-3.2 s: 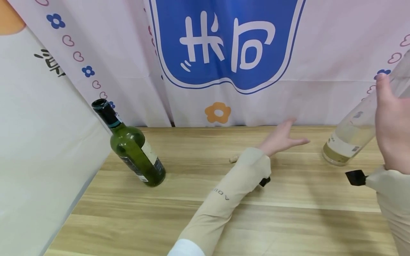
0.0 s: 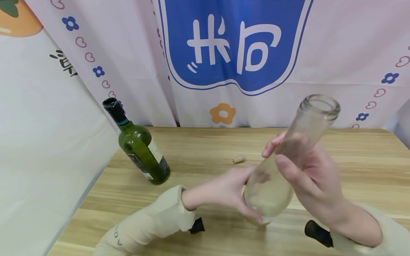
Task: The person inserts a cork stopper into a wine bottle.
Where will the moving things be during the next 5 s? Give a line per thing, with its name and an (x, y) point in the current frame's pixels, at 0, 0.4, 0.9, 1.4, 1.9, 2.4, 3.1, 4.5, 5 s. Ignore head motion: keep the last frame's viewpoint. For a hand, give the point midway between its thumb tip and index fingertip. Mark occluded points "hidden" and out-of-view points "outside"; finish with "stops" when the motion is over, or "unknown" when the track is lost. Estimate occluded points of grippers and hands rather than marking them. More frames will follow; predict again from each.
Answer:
clear glass wine bottle: (282, 169) (267, 180) (261, 184) (260, 183) stops
thick tapered cork stopper: hidden hidden hidden hidden hidden hidden hidden (250, 126) (257, 111)
left hand: (261, 198) (255, 201) (251, 203) (248, 201) (247, 191) (256, 187) (257, 180) (244, 127) (248, 105)

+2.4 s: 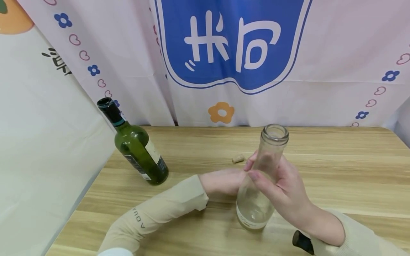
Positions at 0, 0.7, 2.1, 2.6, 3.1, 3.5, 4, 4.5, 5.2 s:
thick tapered cork stopper: hidden hidden (250, 126) (257, 110) (273, 111) (277, 117) (279, 120) (281, 123) (281, 126)
left hand: (256, 187) (256, 180) (243, 127) (248, 105) (265, 104) (270, 112) unknown

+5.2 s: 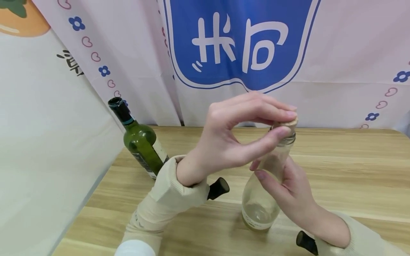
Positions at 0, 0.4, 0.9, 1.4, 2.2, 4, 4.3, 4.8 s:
clear glass wine bottle: (266, 186) (266, 186) (266, 186) (266, 186) (304, 165) (397, 139) (394, 142) (390, 143)
thick tapered cork stopper: (287, 126) (285, 124) (284, 124) (283, 124) (362, 92) hidden hidden hidden
left hand: (282, 126) (276, 124) (251, 166) (254, 197) (284, 191) (366, 151) (359, 155) (298, 156)
right hand: (249, 164) (250, 163) (250, 164) (249, 164) (299, 141) (408, 96) (406, 95) unknown

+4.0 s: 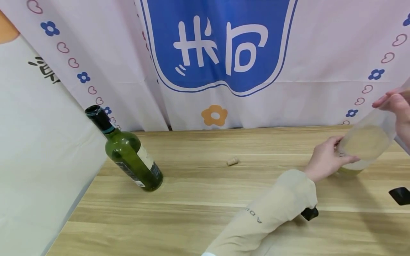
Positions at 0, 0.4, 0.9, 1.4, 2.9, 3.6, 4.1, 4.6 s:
clear glass wine bottle: (373, 134) (371, 137) (367, 138) (362, 140) stops
left hand: (347, 147) (340, 151) (284, 155) (255, 156) (175, 188) (148, 195) (120, 188) (105, 170)

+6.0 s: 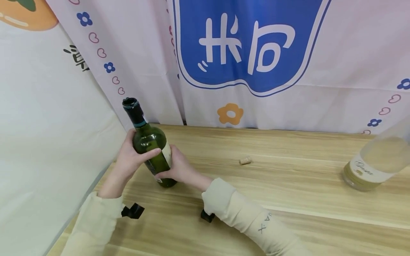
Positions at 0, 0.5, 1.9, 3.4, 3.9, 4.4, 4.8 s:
green glass wine bottle: (152, 146) (177, 156) (255, 171) stops
left hand: (147, 138) (174, 148) (253, 166) (251, 171) (251, 169) stops
right hand: (155, 160) (175, 171) (241, 188) unknown

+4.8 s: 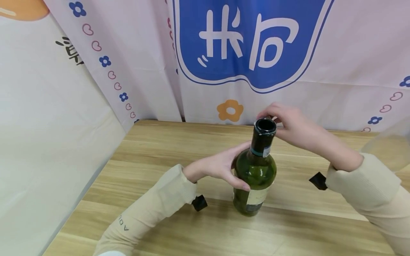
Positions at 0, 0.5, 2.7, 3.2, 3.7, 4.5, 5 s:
green glass wine bottle: (255, 171) (255, 172) (255, 171) (255, 172) (255, 172) (240, 170) (192, 147)
slim cork stopper: hidden (275, 92) hidden (266, 121) (267, 121) (245, 116) (176, 87)
left hand: (251, 166) (251, 166) (251, 166) (251, 165) (251, 166) (237, 165) (190, 140)
right hand: (254, 125) (270, 95) unknown

